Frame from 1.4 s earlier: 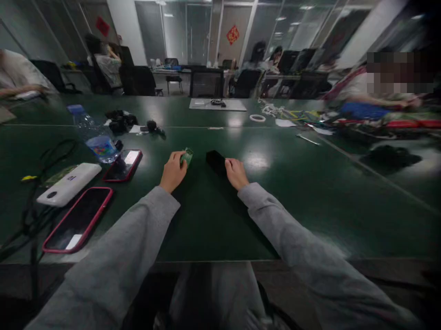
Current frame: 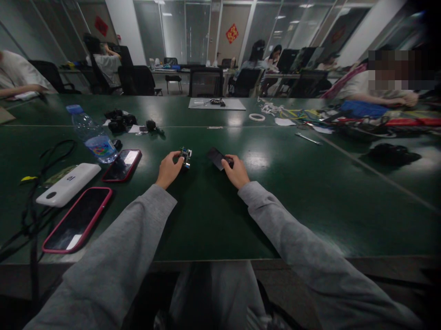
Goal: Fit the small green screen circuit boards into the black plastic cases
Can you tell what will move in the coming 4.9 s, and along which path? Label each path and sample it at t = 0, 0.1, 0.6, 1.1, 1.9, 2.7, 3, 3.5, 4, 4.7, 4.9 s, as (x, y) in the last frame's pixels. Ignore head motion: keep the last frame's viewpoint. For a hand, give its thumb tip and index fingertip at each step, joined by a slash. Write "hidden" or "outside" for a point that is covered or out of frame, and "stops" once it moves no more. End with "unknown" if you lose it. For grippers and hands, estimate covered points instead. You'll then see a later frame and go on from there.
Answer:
left hand: (182, 157)/(181, 153) (183, 158)/(182, 153) (183, 158)/(184, 153) (187, 163)/(183, 154) (185, 161)/(185, 155) (190, 165)/(184, 152) (186, 160)/(182, 154) stops
right hand: (223, 161)/(225, 156) (224, 160)/(226, 157) (225, 159)/(226, 158) (217, 165)/(224, 156) (225, 158)/(223, 158) (217, 165)/(223, 155) (221, 161)/(221, 157) (223, 160)/(224, 157) (213, 169)/(221, 155) stops

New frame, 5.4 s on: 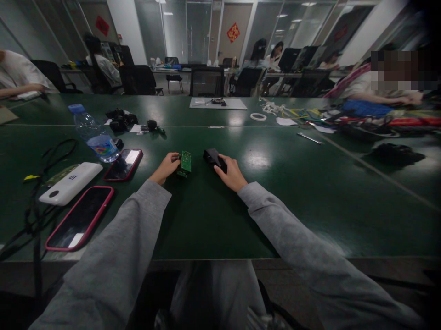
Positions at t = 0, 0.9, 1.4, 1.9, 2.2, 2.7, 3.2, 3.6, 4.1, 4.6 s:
right hand: (216, 167)/(218, 155) (218, 164)/(220, 155) (223, 160)/(222, 158) (217, 163)/(222, 156) (213, 169)/(221, 154) (217, 167)/(221, 155) (219, 167)/(222, 155) (219, 169)/(221, 154) stops

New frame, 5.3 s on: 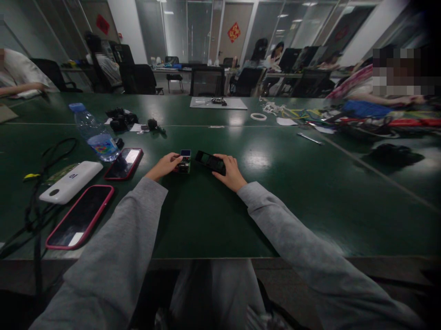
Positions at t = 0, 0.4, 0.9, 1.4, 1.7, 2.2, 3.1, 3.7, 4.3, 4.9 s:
black plastic case: (211, 162) (209, 162) (208, 163) (209, 161) (213, 159) (214, 160) (213, 161) (211, 162) (212, 161) (290, 176)

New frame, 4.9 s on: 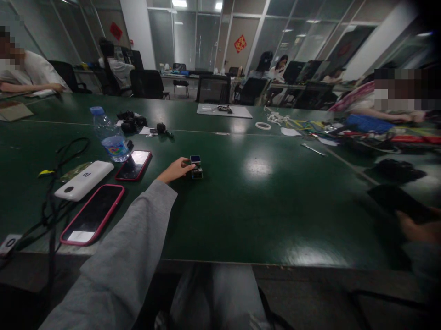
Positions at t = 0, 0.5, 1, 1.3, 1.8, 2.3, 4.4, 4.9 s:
small green circuit board with screen: (196, 167) (196, 167) (202, 164) (203, 163) (203, 166) (207, 164) hidden (266, 160)
black plastic case: (298, 186) (401, 211) (401, 211) (401, 211) (401, 211) (401, 211) hidden (264, 163)

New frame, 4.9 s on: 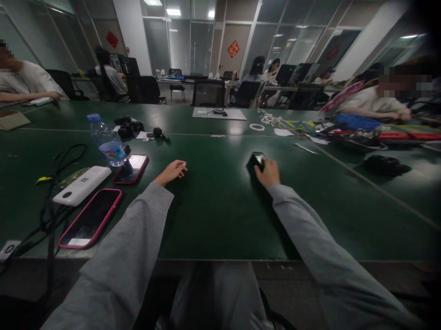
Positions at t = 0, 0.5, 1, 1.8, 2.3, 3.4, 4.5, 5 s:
small green circuit board with screen: (259, 160) (198, 175) (203, 175) (202, 176) (201, 177) (202, 171) (203, 171) (201, 176)
black plastic case: (256, 163) (201, 176) (207, 175) (204, 173) (203, 173) (205, 172) (206, 171) (207, 164)
left hand: (185, 164)/(186, 164) (191, 165)/(194, 167) (194, 169)/(196, 168) (194, 180)/(196, 170) (193, 183)/(196, 168) (194, 177)/(196, 162) (193, 175)/(194, 165) (194, 177)/(193, 157)
right hand: (258, 168)/(264, 159) (205, 186)/(203, 169) (209, 184)/(208, 170) (211, 179)/(212, 168) (211, 182)/(211, 169) (210, 182)/(210, 167) (208, 185)/(210, 166) (211, 178)/(216, 160)

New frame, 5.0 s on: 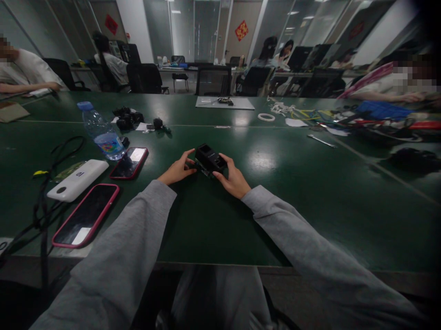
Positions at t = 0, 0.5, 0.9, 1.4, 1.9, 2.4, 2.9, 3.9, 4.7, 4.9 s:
black plastic case: (210, 159) (221, 153) (214, 160) (223, 157) (220, 162) (221, 160) (222, 161) (259, 157) outside outside
left hand: (196, 172)/(195, 151) (196, 171)/(197, 158) stops
right hand: (215, 174)/(220, 153) (222, 165)/(231, 150) (218, 169)/(222, 154) (223, 165)/(232, 152) (221, 171)/(226, 156) (230, 162)/(229, 159) (223, 165)/(229, 154) (262, 164)/(271, 152) unknown

